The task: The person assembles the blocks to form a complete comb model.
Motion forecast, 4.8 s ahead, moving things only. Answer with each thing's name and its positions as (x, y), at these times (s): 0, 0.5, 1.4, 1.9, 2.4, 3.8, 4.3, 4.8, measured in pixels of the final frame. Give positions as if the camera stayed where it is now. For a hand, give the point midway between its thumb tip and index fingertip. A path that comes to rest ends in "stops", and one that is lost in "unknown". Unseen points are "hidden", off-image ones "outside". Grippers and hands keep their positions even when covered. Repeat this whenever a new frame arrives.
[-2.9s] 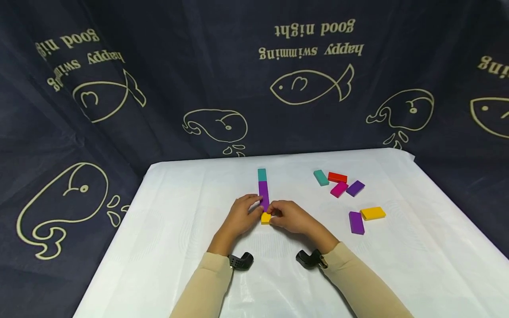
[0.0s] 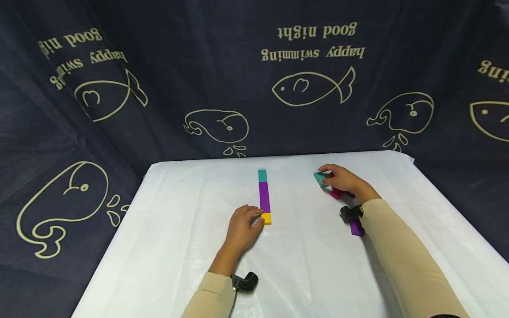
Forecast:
teal block: (321, 178) (320, 180) (318, 180) (308, 181) (286, 205) (272, 238) (268, 235) (267, 233)
right hand: (322, 176) (321, 178) (320, 177) (309, 183) (287, 207) (275, 240) (271, 237) (271, 236)

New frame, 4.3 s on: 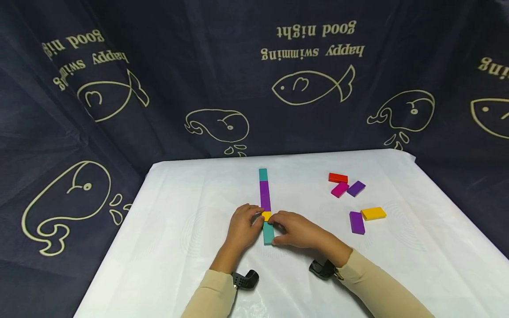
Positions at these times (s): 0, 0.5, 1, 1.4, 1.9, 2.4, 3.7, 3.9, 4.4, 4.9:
left hand: (263, 214) (263, 214) (263, 214) (263, 214) (265, 218) (267, 230) stops
right hand: (271, 235) (271, 234) (271, 234) (272, 233) (300, 209) (345, 202) (350, 194) (348, 190) (345, 190) (341, 194)

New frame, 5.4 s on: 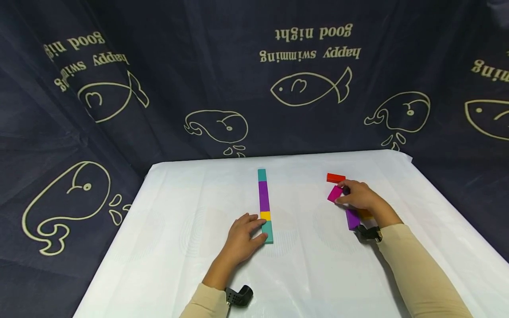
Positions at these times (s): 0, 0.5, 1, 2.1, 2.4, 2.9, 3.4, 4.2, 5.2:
magenta block: (335, 193) (333, 194) (319, 203) (273, 256) (273, 259) (269, 254) stops
right hand: (338, 195) (336, 195) (323, 205) (277, 258) (275, 262) (273, 259) (272, 258) (300, 210) (337, 178)

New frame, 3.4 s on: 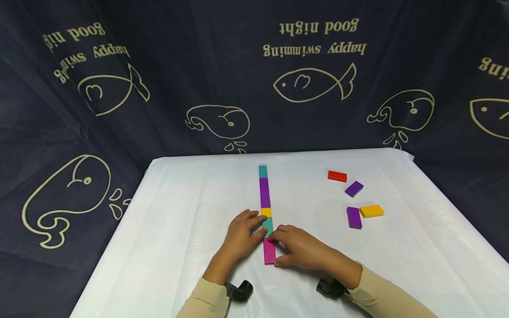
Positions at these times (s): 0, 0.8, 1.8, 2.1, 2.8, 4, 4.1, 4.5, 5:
red block: (337, 176) (337, 176) (338, 175) (337, 176) (338, 176) (327, 173) (324, 172) (308, 170) (290, 170)
right hand: (273, 255) (301, 208) (339, 176) (339, 172) (340, 174) (332, 173) (329, 172) (313, 169) (294, 170)

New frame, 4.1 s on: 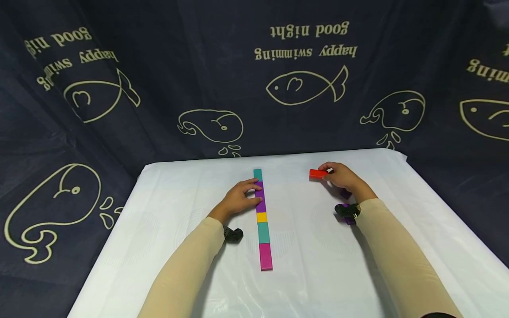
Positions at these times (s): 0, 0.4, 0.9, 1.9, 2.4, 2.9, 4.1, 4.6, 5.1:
red block: (318, 174) (302, 172) (284, 173) (272, 175) stops
right hand: (323, 174) (307, 172) (289, 172) (276, 173) (277, 173) (276, 172) (309, 161) (345, 175) (351, 189)

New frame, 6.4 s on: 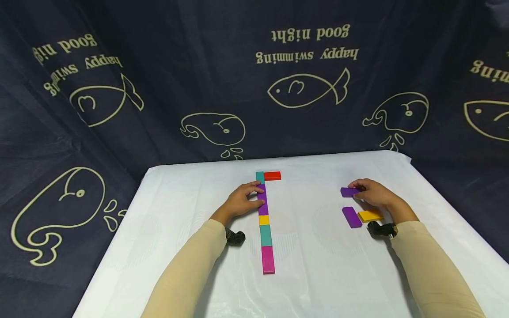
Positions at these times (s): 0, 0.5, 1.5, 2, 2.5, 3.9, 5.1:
dark purple block: (350, 192) (338, 184) (292, 184) (278, 185) (273, 188) stops
right hand: (353, 193) (341, 186) (294, 185) (280, 186) (276, 187) (278, 185) (304, 180)

